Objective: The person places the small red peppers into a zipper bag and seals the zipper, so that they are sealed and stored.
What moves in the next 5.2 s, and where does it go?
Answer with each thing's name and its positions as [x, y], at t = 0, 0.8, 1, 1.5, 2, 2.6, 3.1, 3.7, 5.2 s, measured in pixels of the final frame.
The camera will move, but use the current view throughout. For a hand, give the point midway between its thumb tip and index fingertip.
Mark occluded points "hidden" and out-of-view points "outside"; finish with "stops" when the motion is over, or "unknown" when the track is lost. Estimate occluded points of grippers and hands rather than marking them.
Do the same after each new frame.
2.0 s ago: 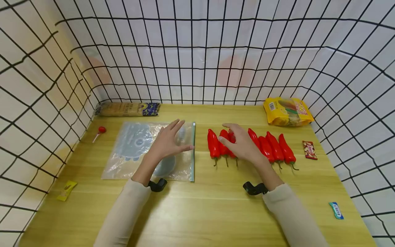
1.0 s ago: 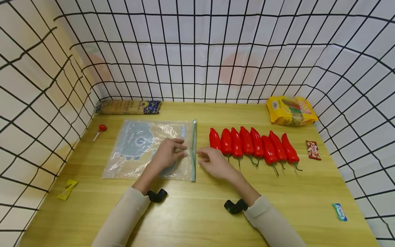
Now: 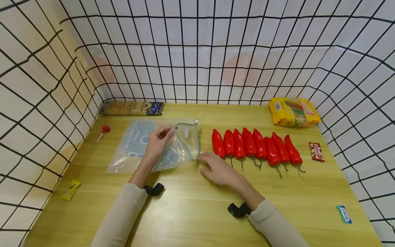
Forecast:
red pepper: [218, 143] [211, 145] [213, 145] [211, 144] [207, 145] [191, 147] [191, 147] [182, 148] [173, 150]
red pepper: [230, 143] [230, 143] [230, 143] [230, 143] [230, 143] [230, 143] [230, 143] [230, 143] [221, 144]
left hand: [178, 130] [181, 130] [181, 130] [183, 132] [185, 132] [187, 134] stops
right hand: [201, 164] [215, 151] [215, 151] [218, 149] [217, 149] [205, 144] [218, 139] [205, 139] [220, 148]

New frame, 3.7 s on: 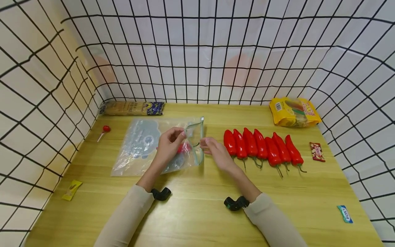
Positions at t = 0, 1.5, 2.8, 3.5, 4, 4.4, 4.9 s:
red pepper: [183, 148] [174, 150] stops
red pepper: [230, 143] [223, 144] [205, 142] [194, 142] [193, 144] [191, 144] [177, 142]
right hand: [206, 139] [221, 148] [215, 143] [208, 139] [221, 145] [216, 145] [204, 139]

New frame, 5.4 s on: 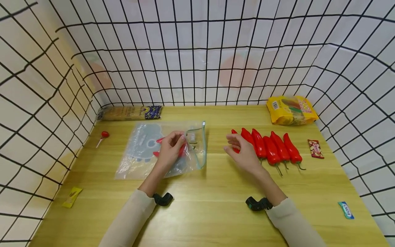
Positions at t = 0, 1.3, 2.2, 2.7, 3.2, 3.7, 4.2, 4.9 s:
red pepper: [236, 141] [222, 149] [202, 145] [191, 145] [189, 148] [189, 146] [186, 146] [179, 149]
right hand: [227, 142] [228, 153] [214, 145] [203, 142] [218, 143] [213, 147] [211, 144] [231, 140]

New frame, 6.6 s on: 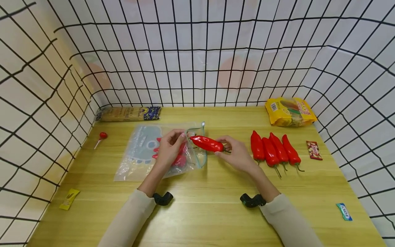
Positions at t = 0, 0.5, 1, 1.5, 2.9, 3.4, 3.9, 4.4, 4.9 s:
red pepper: [207, 143] [194, 141] [194, 141] [191, 141] [179, 142] [179, 142] [179, 142] hidden hidden
red pepper: [257, 146] [257, 146] [257, 146] [257, 146] [247, 147] [243, 154] [224, 149] [202, 146] [190, 148]
right hand: [219, 147] [205, 141] [218, 137] [219, 135] [247, 147] [248, 158] [236, 149] [213, 146] [202, 148]

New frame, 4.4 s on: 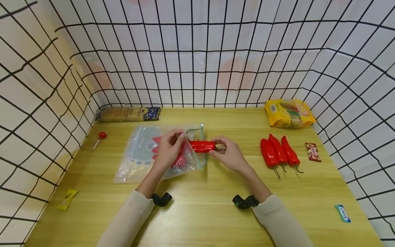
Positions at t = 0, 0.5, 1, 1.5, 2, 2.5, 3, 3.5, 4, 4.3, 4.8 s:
red pepper: [201, 146] [190, 148] [188, 149] [188, 148] [186, 148] [179, 149] [178, 149] [178, 149] [178, 149] hidden hidden
red pepper: [268, 153] [268, 153] [268, 153] [268, 153] [268, 153] [268, 153] [268, 153] [266, 149] [258, 153] [249, 147] [210, 142]
right hand: [213, 147] [202, 148] [215, 142] [214, 150] [211, 148] [201, 145] [241, 144] [262, 148] [258, 155] [254, 149] [223, 141]

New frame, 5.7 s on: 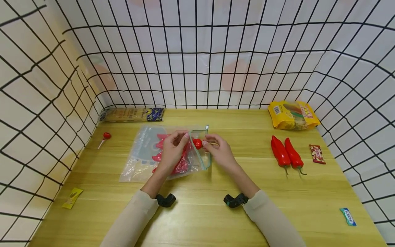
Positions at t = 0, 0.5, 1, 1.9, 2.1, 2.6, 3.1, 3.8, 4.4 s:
red pepper: [190, 144] [190, 145] [181, 144] [177, 141] [177, 141] [177, 141] hidden hidden hidden
red pepper: [280, 152] [280, 152] [280, 152] [280, 152] [280, 152] [278, 151] [272, 152] [210, 148] [192, 148]
right hand: [207, 139] [220, 143] [208, 140] [251, 142] [265, 143] [274, 149] [268, 153] [218, 147] [204, 145]

